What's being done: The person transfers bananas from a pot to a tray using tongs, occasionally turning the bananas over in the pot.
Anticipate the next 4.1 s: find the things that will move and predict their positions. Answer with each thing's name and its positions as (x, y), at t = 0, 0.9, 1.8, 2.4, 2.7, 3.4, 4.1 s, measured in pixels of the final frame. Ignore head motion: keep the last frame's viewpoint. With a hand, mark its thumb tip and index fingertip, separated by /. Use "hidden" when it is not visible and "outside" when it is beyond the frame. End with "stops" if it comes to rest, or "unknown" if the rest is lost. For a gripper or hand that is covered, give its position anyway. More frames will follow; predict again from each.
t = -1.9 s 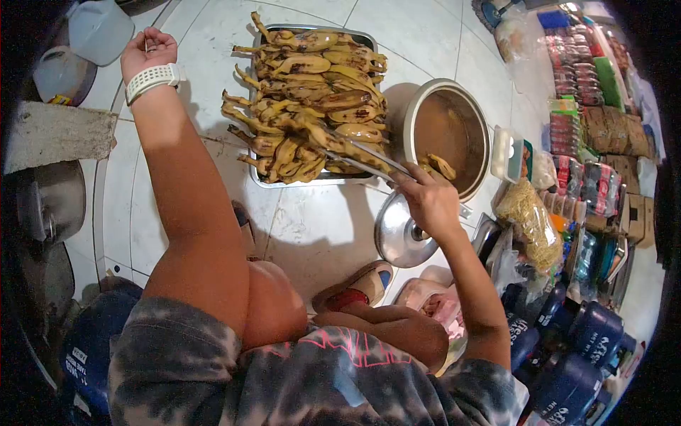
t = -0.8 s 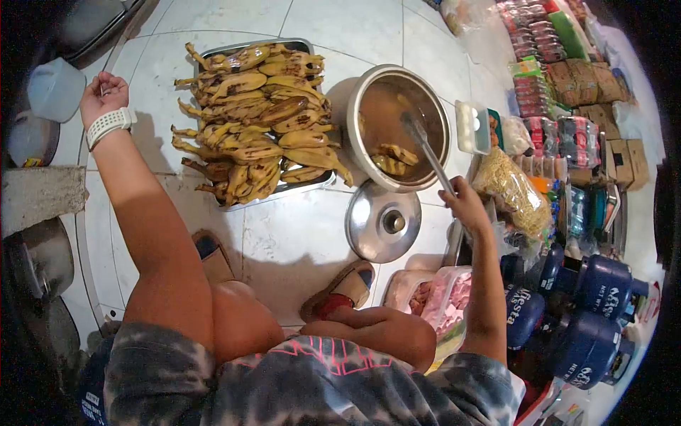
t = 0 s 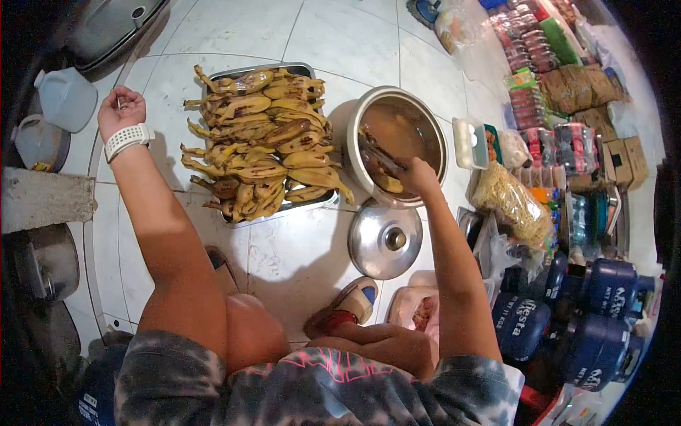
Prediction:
metal tongs: (385, 158) (310, 155) (434, 190) (437, 209) (436, 198) (423, 182) (408, 184)
boiled yellow banana: hidden hidden (396, 170) (396, 170) (392, 157) (387, 151) (391, 139)
right hand: (399, 172)/(401, 162) (319, 156)/(311, 153) (444, 215)/(441, 209) (444, 216)/(440, 213) (444, 209)/(442, 203) (421, 188)/(418, 188) (415, 186)/(408, 184)

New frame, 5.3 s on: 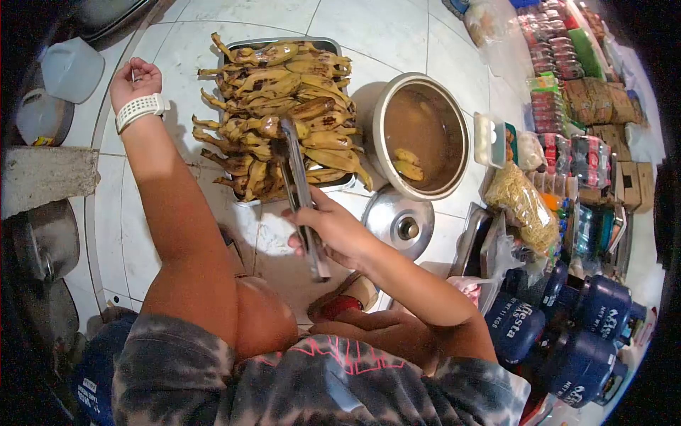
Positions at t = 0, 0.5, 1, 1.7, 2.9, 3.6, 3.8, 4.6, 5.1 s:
metal tongs: (301, 197) (448, 176) (433, 176) (416, 144) (372, 76) (320, 59) (382, 51) (422, 162) (415, 142)
boiled yellow banana: hidden hidden hidden (412, 122) (329, 53) (295, 63) stops
left hand: (131, 65)/(130, 63) (135, 62)/(136, 61) (128, 66)/(128, 65) (117, 74)/(118, 73) (133, 65)/(134, 65) (121, 86)/(121, 85) (127, 81)/(128, 81) (140, 64)/(141, 64) (140, 66)/(141, 65)
right hand: (294, 214)/(291, 195) (443, 204)/(439, 192) (438, 184)/(423, 178) (422, 137)/(412, 141) (405, 107)/(398, 92) (365, 73)/(360, 63) (414, 98)/(414, 83) (421, 159)/(418, 156) (424, 132)/(406, 137)

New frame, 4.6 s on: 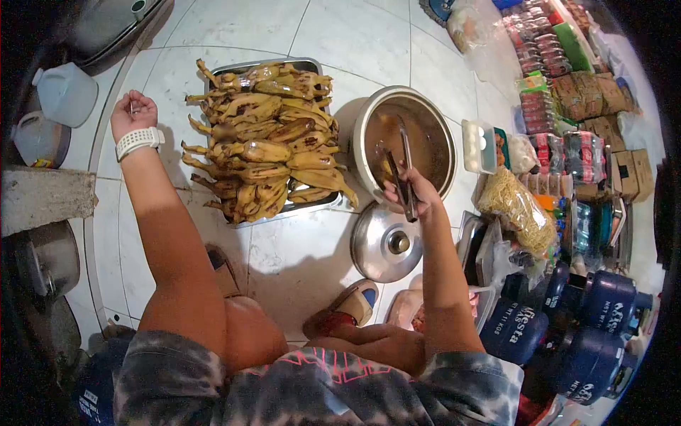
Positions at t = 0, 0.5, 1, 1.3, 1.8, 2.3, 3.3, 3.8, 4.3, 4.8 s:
metal tongs: (404, 176) (397, 156) (420, 167) (398, 163) (336, 195) (411, 170) (438, 207) (432, 189) (415, 195) (399, 176)
boiled yellow banana: hidden (388, 116) (401, 112) (370, 119) (285, 189) stops
boiled yellow banana: hidden hidden hidden hidden hidden (386, 171) (386, 171) (400, 152) (392, 150) (384, 134)
right hand: (403, 174)/(400, 170) (406, 146)/(388, 152) (423, 184)/(418, 175) (417, 214)/(420, 198) (363, 209)/(355, 202) (427, 223)/(429, 212) (443, 214)/(448, 225) (433, 192)/(433, 200) (424, 194)/(416, 203) (420, 227)/(424, 212)

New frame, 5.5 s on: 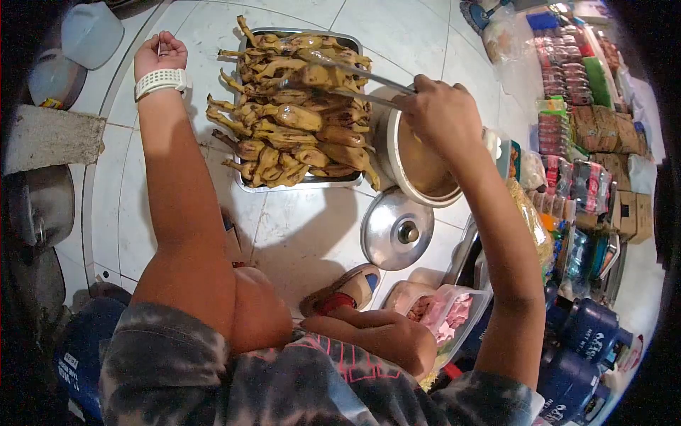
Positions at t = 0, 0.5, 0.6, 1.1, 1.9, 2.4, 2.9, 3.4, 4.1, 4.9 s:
metal tongs: (372, 87) (398, 106) (431, 108) (450, 197) (456, 180) (449, 174) (403, 182) (374, 168) (447, 168) (429, 181)
boiled yellow banana: hidden (424, 138) (424, 138) (424, 138) (441, 132) (434, 123) (367, 144) (322, 140) stops
right hand: (417, 109)/(410, 101) (452, 137)/(451, 124) (479, 157)/(478, 144) (459, 198)/(448, 204) (460, 190)/(458, 183) (464, 224)/(469, 203) (437, 225)/(433, 207) (410, 195)/(398, 183) (451, 225)/(456, 212) (435, 190)/(440, 179)

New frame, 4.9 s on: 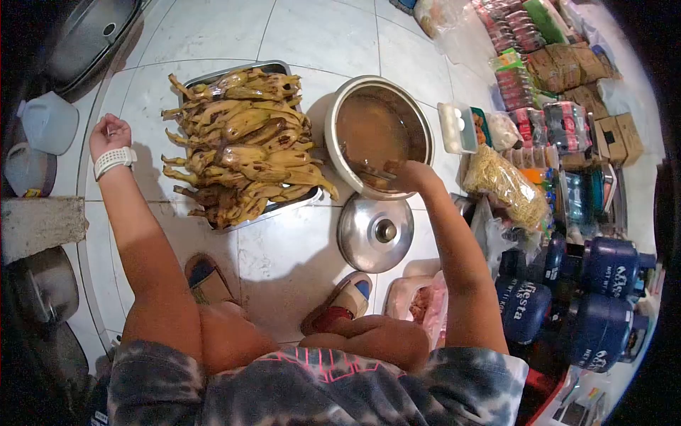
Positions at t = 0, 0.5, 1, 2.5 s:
metal tongs: (381, 176) (374, 179) (384, 184) (396, 161)
right hand: (388, 182)/(392, 170) (391, 198)/(395, 187) (399, 205)/(406, 190) (413, 196)/(424, 183)

